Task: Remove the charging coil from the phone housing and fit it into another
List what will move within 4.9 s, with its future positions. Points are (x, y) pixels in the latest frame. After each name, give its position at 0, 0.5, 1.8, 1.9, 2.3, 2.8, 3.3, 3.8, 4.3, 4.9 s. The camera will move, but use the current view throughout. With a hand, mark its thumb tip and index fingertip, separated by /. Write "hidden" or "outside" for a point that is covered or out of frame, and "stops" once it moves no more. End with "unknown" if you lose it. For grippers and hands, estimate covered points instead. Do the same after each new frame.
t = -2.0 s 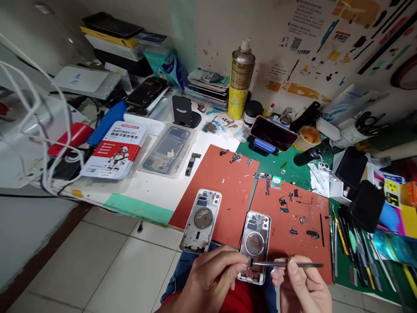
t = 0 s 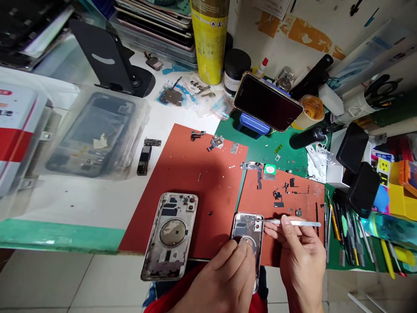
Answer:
metal tweezers: (292, 223) (292, 222) (294, 225) (294, 225) (294, 225) (294, 225) (294, 225) (296, 228) (295, 246) (295, 249)
left hand: (246, 271)/(257, 256) (246, 272)/(257, 257) (245, 272)/(255, 256) (245, 272)/(256, 257) (250, 262)/(260, 242) (251, 259)/(259, 239) (253, 256)/(260, 237) (251, 262)/(260, 241) (232, 283)/(248, 261) (235, 279)/(247, 258)
right hand: (281, 219)/(284, 220) (281, 219)/(283, 220) (284, 222)/(285, 220) (284, 222)/(285, 220) (284, 222)/(286, 221) (284, 221)/(286, 220) (285, 222)/(286, 221) (286, 224)/(287, 224) (283, 238)/(286, 241) (280, 238)/(285, 241)

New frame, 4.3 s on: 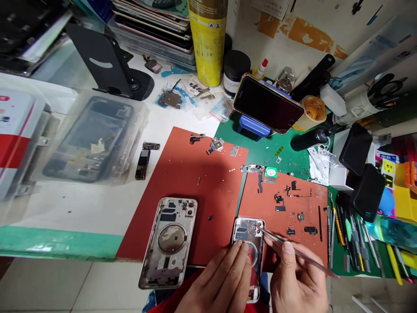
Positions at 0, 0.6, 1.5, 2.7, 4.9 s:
metal tweezers: (298, 253) (298, 256) (299, 259) (298, 259) (255, 237)
silver phone housing with bright ring: (248, 257) (248, 256) (248, 256) (247, 256) (236, 270)
right hand: (285, 245)/(289, 247) (282, 244)/(287, 247) (281, 244)/(286, 248) (280, 246)/(285, 250) (244, 234)/(251, 232)

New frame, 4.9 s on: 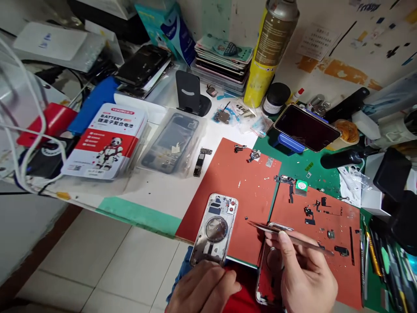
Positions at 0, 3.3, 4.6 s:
metal tweezers: (290, 238) (358, 300) (323, 253)
silver phone housing with bright ring: (273, 264) (286, 265) (282, 258)
right hand: (282, 233)/(284, 234) (344, 291)/(347, 290) (319, 245)/(312, 249)

